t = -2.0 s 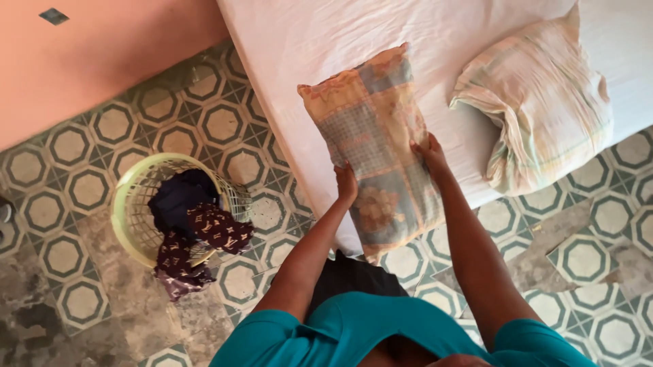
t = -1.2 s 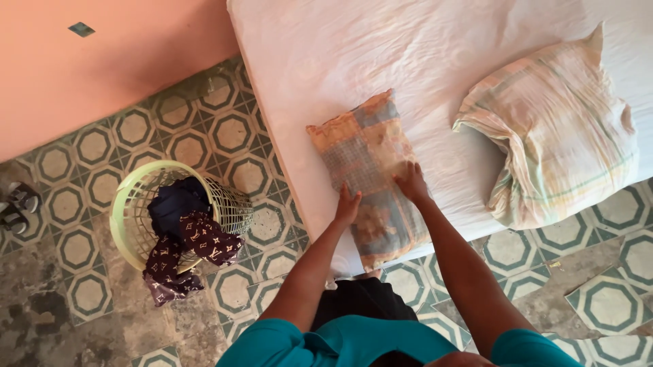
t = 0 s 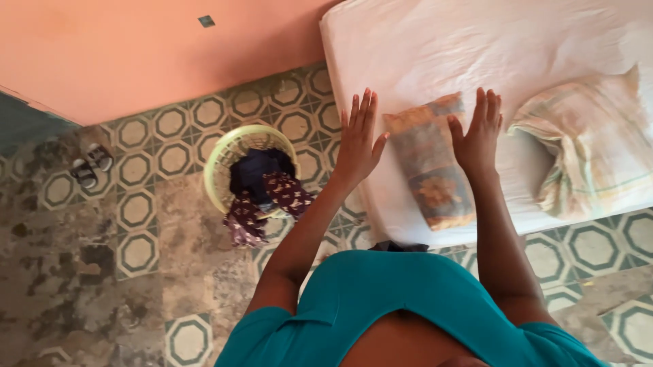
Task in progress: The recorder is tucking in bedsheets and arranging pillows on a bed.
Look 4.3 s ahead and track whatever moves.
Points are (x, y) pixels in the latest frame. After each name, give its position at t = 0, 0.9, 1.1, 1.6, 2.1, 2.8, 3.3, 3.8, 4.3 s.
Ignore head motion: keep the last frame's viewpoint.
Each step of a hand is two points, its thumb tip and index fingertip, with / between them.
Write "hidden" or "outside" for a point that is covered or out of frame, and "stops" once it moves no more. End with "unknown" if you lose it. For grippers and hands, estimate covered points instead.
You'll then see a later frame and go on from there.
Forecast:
white bedsheet: (500, 71) (500, 71) (500, 71) (500, 71) (500, 71) (500, 71) (500, 71) (500, 71) (389, 35)
left hand: (387, 134)/(373, 95) (320, 96)/(307, 66) (318, 73)/(304, 41) (325, 23)/outside outside outside outside (333, 1)/outside (329, 6)/(332, 2)
right hand: (450, 119)/(481, 91) (385, 86)/(404, 61) (388, 67)/(406, 42) (387, 32)/(405, 6) outside outside outside outside outside

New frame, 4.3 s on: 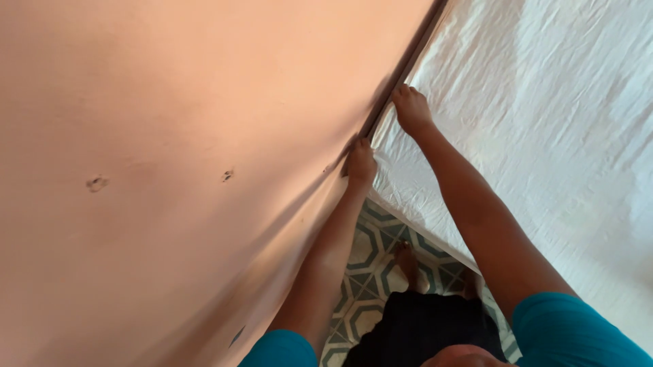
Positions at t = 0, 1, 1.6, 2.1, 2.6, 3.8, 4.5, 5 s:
white bedsheet: (536, 138) (539, 155) (520, 164) (525, 168) (514, 169) (525, 169) (542, 169) (543, 157)
left hand: (367, 153)/(364, 143) (358, 163)/(358, 154) (353, 175)/(352, 178) (355, 176)/(353, 172) (357, 195)/(359, 184) (368, 140)/(367, 129) (366, 135)/(365, 134) (439, 103)/(420, 74)
right hand: (401, 103)/(396, 99) (377, 123)/(380, 111) (370, 175)/(371, 170) (364, 182)/(363, 173) (359, 216)/(358, 195) (356, 218)/(361, 192) (356, 222)/(349, 196) (570, 132)/(622, 128)

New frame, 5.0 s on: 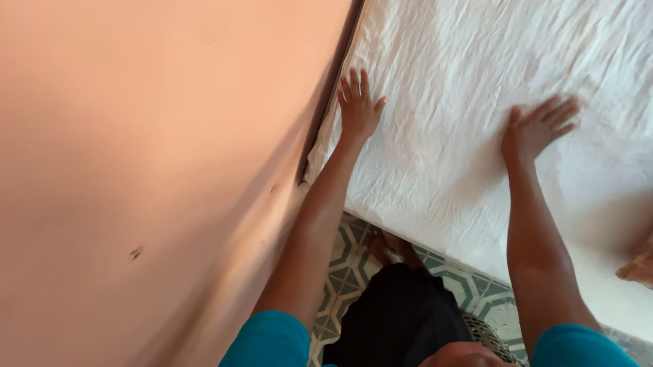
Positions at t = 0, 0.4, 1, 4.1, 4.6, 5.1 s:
white bedsheet: (490, 138) (501, 126) (484, 119) outside outside (529, 93)
left hand: (384, 97)/(359, 71) (368, 75)/(342, 66) (407, 41)/(393, 12) outside outside outside
right hand: (511, 108)/(558, 98) (379, 47)/(398, 9) (485, 23)/(527, 2) unknown

